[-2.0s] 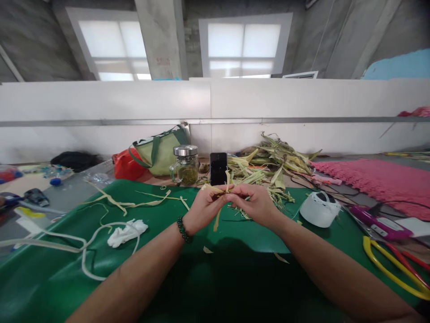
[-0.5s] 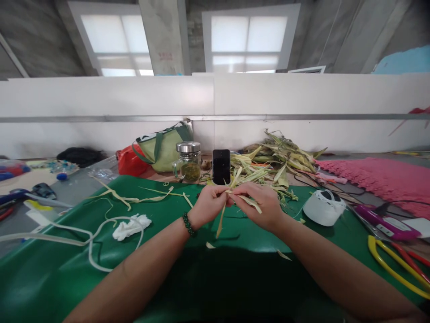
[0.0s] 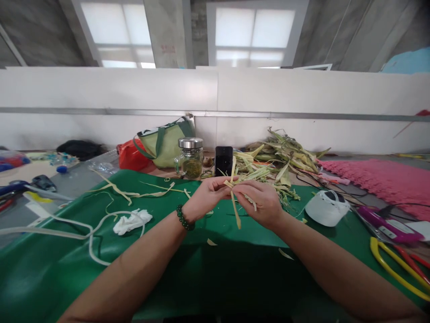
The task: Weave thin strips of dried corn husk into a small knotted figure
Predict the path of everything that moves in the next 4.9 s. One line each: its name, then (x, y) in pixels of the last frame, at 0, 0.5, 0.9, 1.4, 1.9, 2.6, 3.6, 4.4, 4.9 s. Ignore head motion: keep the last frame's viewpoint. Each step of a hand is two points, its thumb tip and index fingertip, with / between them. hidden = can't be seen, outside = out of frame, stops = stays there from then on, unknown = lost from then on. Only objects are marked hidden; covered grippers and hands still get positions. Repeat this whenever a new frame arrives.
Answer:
left hand: (240, 189)/(242, 180) (237, 186)/(242, 183) (238, 184)/(241, 176) (238, 184)/(240, 175) (236, 182)/(233, 179) (240, 187)/(239, 183) (241, 186)/(241, 179) (234, 178)/(232, 175) (235, 179)/(233, 177)

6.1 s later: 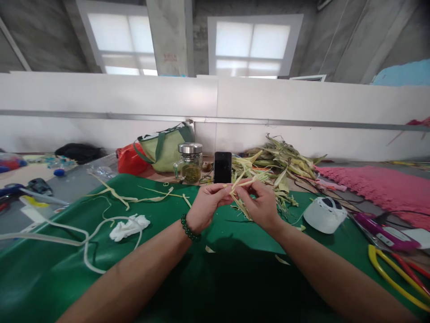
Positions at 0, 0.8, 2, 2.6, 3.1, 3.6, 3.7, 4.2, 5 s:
left hand: (237, 187)/(237, 187) (236, 190)/(233, 183) (233, 189)/(231, 182) (234, 189)/(232, 182) (241, 198)/(239, 190) (244, 197)/(239, 189) (245, 198)/(240, 188) (243, 197)/(242, 192) (242, 199)/(246, 196)
right hand: (237, 187)/(236, 192) (242, 181)/(242, 180) (236, 199)/(240, 199) (241, 195)/(233, 196) (238, 195)/(233, 196) (236, 198)/(229, 197) (236, 198)/(229, 196) (237, 195)/(233, 194) (238, 200)/(232, 198)

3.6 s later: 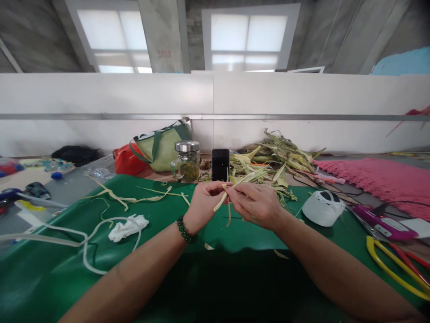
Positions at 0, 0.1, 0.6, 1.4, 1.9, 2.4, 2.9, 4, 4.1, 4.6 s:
knotted corn husk strip figure: (226, 188) (226, 188) (229, 189) (231, 191) (233, 193) (230, 186) (231, 184) (234, 184) (234, 186) (233, 188)
left hand: (240, 194)/(236, 186) (241, 195)/(236, 185) (239, 194)/(238, 189) (238, 195)/(243, 193) (246, 200)/(244, 197) (231, 184)/(234, 181) (232, 185)/(236, 181) (240, 193)/(242, 183) (239, 191)/(242, 182) (237, 190)/(237, 184)
right hand: (233, 195)/(225, 195) (233, 195)/(226, 194) (233, 193)/(230, 191) (234, 197)/(228, 195) (232, 195)/(235, 198) (239, 190)/(231, 187) (233, 194)/(228, 196) (240, 188)/(235, 189) (243, 186)/(234, 189) (242, 179)/(240, 177)

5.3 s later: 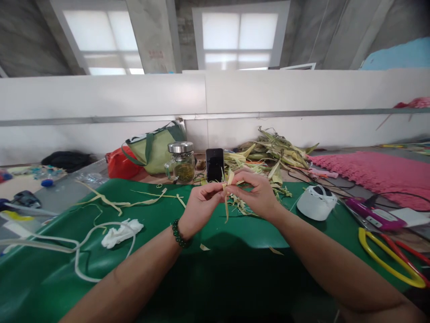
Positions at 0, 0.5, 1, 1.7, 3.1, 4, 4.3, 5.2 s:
left hand: (232, 192)/(233, 189) (233, 193)/(232, 193) (228, 189)/(228, 183) (231, 191)/(230, 186) (225, 185)/(223, 181) (226, 186)/(220, 186) (227, 187)/(224, 187) (233, 190)/(227, 191)
right hand: (227, 186)/(231, 189) (227, 185)/(229, 189) (232, 187)/(232, 173) (229, 191)/(221, 192) (222, 198)/(216, 201) (231, 184)/(224, 186) (230, 186)/(224, 191) (235, 191)/(232, 197)

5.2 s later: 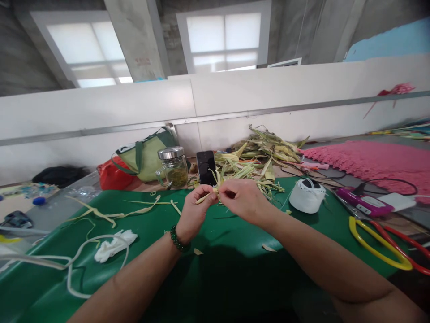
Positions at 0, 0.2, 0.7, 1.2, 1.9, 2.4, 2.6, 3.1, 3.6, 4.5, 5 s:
left hand: (221, 192)/(216, 193) (222, 193)/(218, 195) (218, 193)/(214, 196) (217, 195)/(212, 195) (215, 195)/(213, 196) (215, 197)/(215, 193) (218, 198)/(214, 194) (215, 195)/(214, 197) (215, 196)/(219, 190) (212, 198)/(215, 186) (213, 201)/(217, 179)
right hand: (224, 193)/(221, 199) (224, 192)/(222, 200) (221, 191)/(217, 190) (219, 193)/(215, 190) (220, 193)/(216, 198) (220, 195)/(214, 195) (219, 198)/(219, 199) (219, 193)/(216, 195) (218, 191)/(219, 185) (218, 193)/(215, 188) (218, 194)/(214, 193)

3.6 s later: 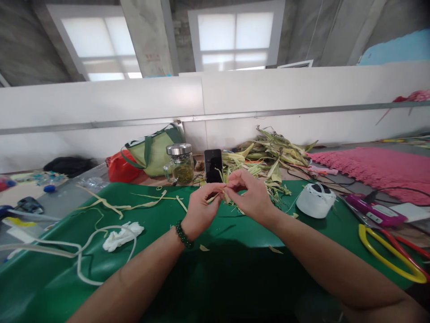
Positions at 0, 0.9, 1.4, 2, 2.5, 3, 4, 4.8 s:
left hand: (224, 194)/(228, 188) (220, 195)/(223, 184) (221, 199)/(226, 177) (231, 200)/(233, 197) (231, 196)/(228, 194) (228, 193)/(228, 192) (230, 191)/(223, 192) (219, 190)/(221, 197)
right hand: (227, 189)/(228, 183) (227, 191)/(224, 185) (227, 192)/(223, 191) (230, 185)/(230, 186) (237, 184)/(239, 182) (241, 184)/(244, 184) (225, 187)/(229, 193) (230, 187)/(233, 194)

